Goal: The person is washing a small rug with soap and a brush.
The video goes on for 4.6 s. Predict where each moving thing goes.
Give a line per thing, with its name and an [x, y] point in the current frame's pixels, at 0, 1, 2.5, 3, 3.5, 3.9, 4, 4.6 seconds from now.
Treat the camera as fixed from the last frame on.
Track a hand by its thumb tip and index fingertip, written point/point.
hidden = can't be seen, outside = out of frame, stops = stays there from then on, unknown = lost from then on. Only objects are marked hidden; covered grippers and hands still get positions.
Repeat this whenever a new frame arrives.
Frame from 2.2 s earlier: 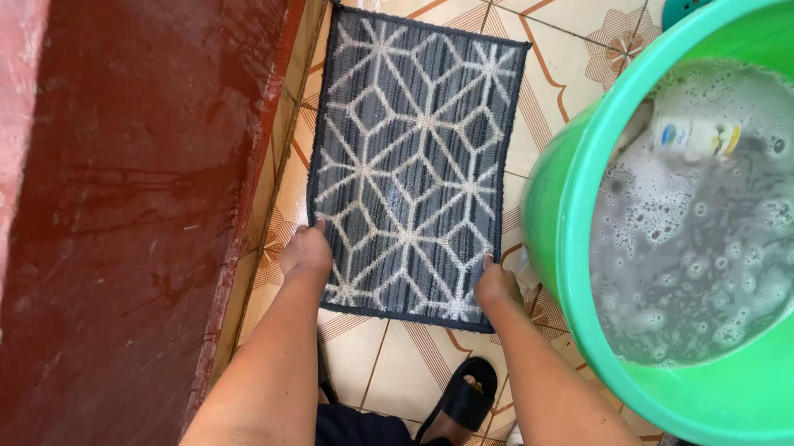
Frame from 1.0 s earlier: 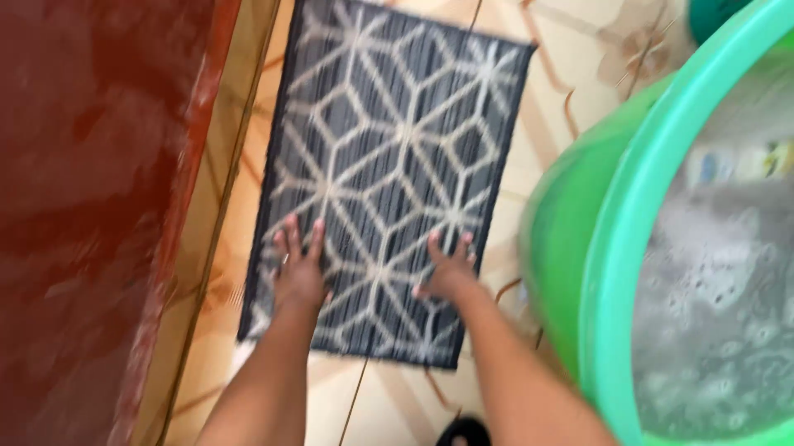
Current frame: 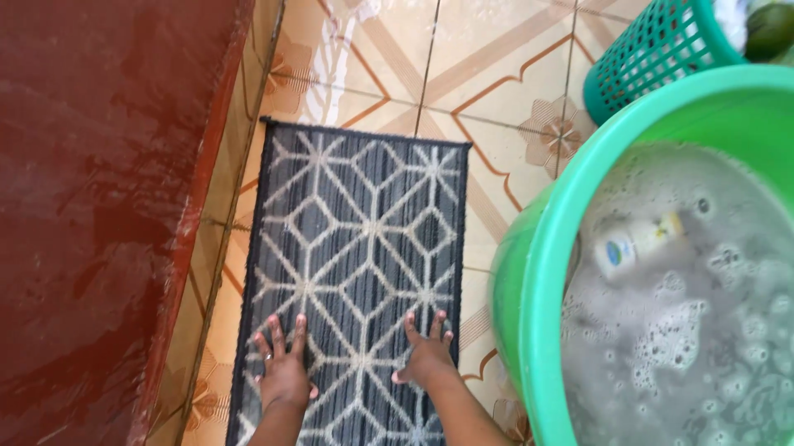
cream bar of soap: hidden hidden hidden [494, 358] [471, 353] [469, 352] [468, 349] [415, 342]
left hand: [308, 395]/[303, 315] [312, 396]/[305, 317] [314, 397]/[306, 341] [302, 397]/[303, 342] [291, 400]/[304, 343] [289, 397]/[303, 341] [290, 398]/[303, 341] [378, 363]/[365, 326]
right hand: [396, 382]/[413, 312] [390, 382]/[412, 316] [490, 388]/[513, 360] [487, 370]/[517, 357] [455, 374]/[475, 354] [459, 377]/[472, 352] [461, 369]/[469, 348] [433, 441]/[433, 419]

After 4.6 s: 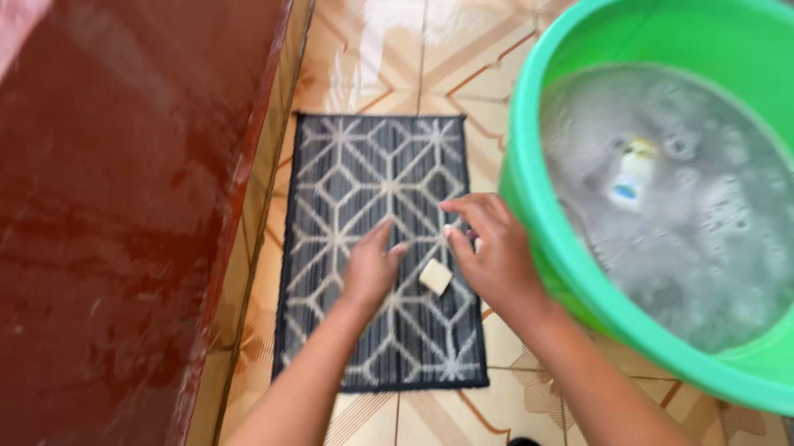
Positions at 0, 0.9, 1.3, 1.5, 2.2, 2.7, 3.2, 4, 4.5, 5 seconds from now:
cream bar of soap: [435, 276] [435, 276] [435, 276] [435, 276] [435, 276] [435, 276] [435, 276] [435, 276] [378, 315] [377, 325]
grey scrub brush with green bristles: hidden [596, 274] [584, 265] [614, 221] [552, 54] [371, 218] [359, 233] stops
tall white plastic cup: [624, 169] [624, 169] [624, 183] [650, 183] [720, 124] [629, 100] [428, 132] [389, 232] stops
left hand: [402, 247]/[389, 220] [583, 235]/[583, 209] [587, 229]/[577, 218] [621, 186]/[597, 169] [492, 42]/[482, 67] [344, 241]/[354, 249] [369, 329]/[316, 281] [358, 323]/[304, 274] stops
right hand: [450, 230]/[446, 208] [635, 200]/[620, 203] [625, 220]/[624, 216] [675, 186]/[673, 182] [734, 131]/[740, 130] [690, 98]/[690, 102] [465, 95]/[477, 102] [387, 264]/[382, 251] [373, 329]/[366, 305] [378, 326]/[379, 307]

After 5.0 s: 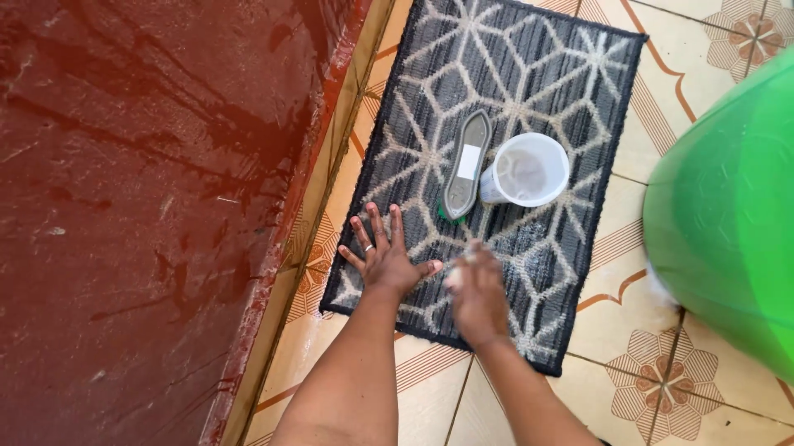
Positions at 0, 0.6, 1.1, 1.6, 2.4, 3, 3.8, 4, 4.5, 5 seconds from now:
cream bar of soap: [457, 275] [488, 231] [558, 257] hidden hidden hidden hidden hidden [485, 265] [426, 289]
left hand: [442, 269]/[392, 204] [435, 279]/[390, 201] [435, 278]/[391, 203] [403, 234]/[383, 207] [372, 238]/[364, 207] [370, 238]/[362, 209] [350, 245]/[350, 222] [356, 243]/[353, 219] [370, 238]/[359, 214] [401, 259]/[390, 220]
right hand: [462, 279]/[467, 257] [482, 227]/[498, 211] [538, 254]/[558, 248] [407, 238]/[419, 207] [365, 196]/[359, 169] [362, 156]/[365, 125] [424, 286]/[424, 263] [481, 274]/[504, 254] [480, 266]/[492, 241] [403, 301]/[411, 275]

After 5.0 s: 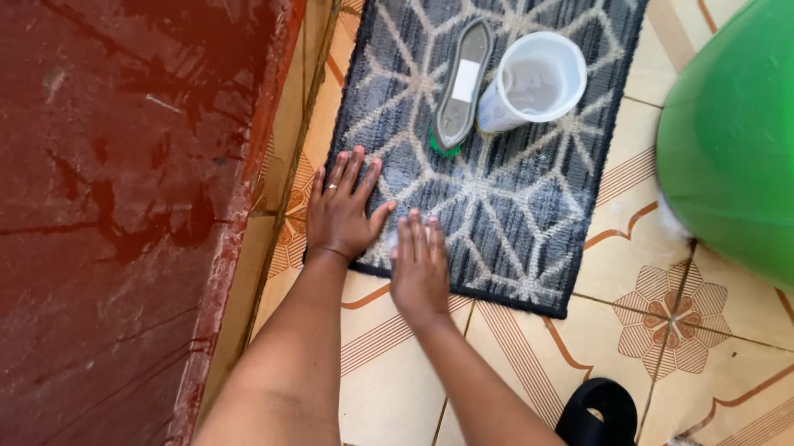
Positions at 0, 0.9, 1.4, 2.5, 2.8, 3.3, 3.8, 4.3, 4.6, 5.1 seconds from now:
cream bar of soap: [422, 233] [451, 253] [587, 126] [569, 114] [563, 110] [563, 110] [487, 108] [476, 21] outside hidden
grey scrub brush with green bristles: [464, 83] [464, 83] [464, 83] [464, 83] [464, 83] [464, 83] [464, 83] [464, 83] [464, 83] [478, 102]
tall white plastic cup: [528, 87] [528, 87] [528, 87] [532, 93] [536, 40] [666, 19] [663, 13] stops
left hand: [393, 200]/[377, 158] [369, 191]/[369, 158] [469, 181]/[419, 144] [410, 135]/[391, 110] [412, 132]/[393, 107] [411, 136]/[392, 108] [410, 133]/[397, 97] [410, 131]/[396, 93] [410, 132]/[395, 92] [403, 131]/[393, 97]
right hand: [396, 248]/[405, 219] [451, 255]/[451, 233] [571, 124]/[604, 106] [482, 142]/[518, 89] [498, 85]/[565, 48] [604, 64]/[707, 53] [474, 126]/[480, 99] [488, 66]/[482, 33] outside [424, 98]/[425, 57]

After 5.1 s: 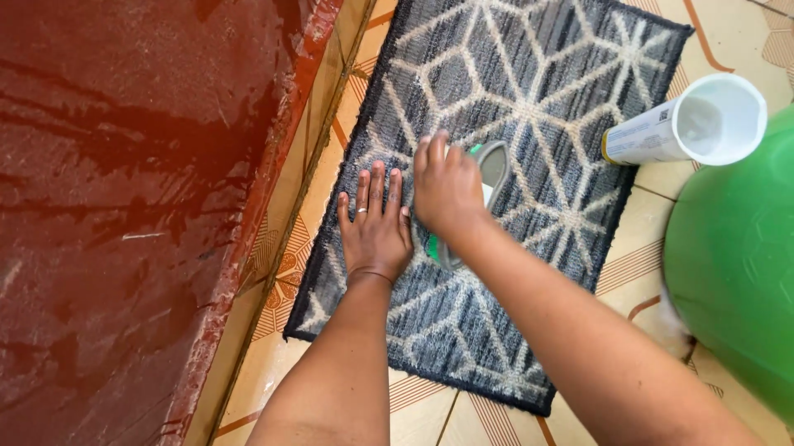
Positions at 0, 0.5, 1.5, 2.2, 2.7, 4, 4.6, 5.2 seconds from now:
cream bar of soap: hidden hidden outside outside outside outside [375, 90] [421, 189]
grey scrub brush with green bristles: [481, 196] [516, 212] stops
left hand: [403, 207]/[395, 169] [404, 170]/[389, 157] [400, 152]/[391, 114] [399, 150]/[389, 110] [400, 149]/[391, 110] [401, 148]/[389, 105] [387, 145]/[353, 104] [385, 162]/[376, 126]
right hand: [427, 177]/[431, 135] [419, 167]/[430, 131] [416, 8]/outside outside outside outside [384, 107]/[381, 77] [408, 204]/[405, 180]

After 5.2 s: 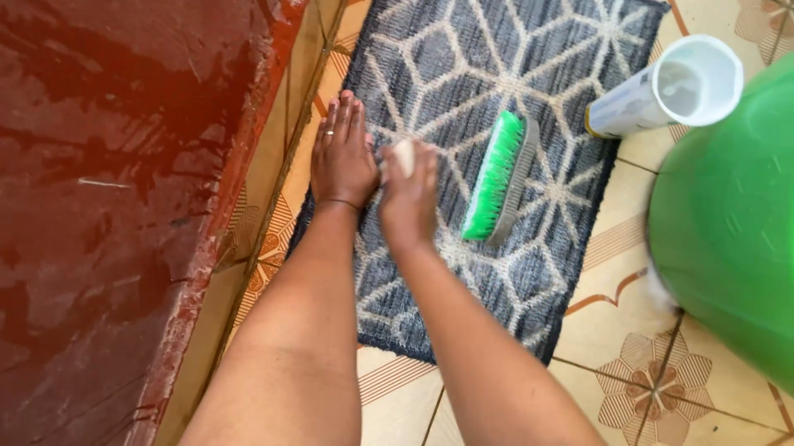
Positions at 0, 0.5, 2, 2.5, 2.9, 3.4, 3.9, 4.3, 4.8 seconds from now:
grey patterned rug: [478, 155] [478, 155] [478, 155] [478, 155] [471, 162] [467, 172] stops
cream bar of soap: [402, 157] [348, 134] hidden [555, 285] [559, 277] [551, 230] [509, 139] [509, 139] hidden
grey scrub brush with green bristles: [500, 177] [500, 177] [500, 177] [500, 177] [500, 177] [500, 177] [476, 185] stops
tall white plastic cup: [664, 93] [664, 93] [664, 93] [664, 93] [664, 93] [664, 93] [664, 93] [656, 112] [525, 30]
left hand: [366, 134]/[356, 98] [316, 213]/[299, 178] [333, 238]/[319, 197] [370, 227]/[307, 203] [338, 228]/[314, 218] [455, 205]/[447, 163] [444, 189]/[436, 149] stops
right hand: [390, 176]/[386, 151] [342, 157]/[323, 125] [308, 331]/[310, 303] [538, 276]/[560, 263] [537, 281]/[556, 268] [535, 239]/[547, 212] [526, 164]/[546, 148] [590, 131]/[701, 140] [481, 60]/[568, 21]

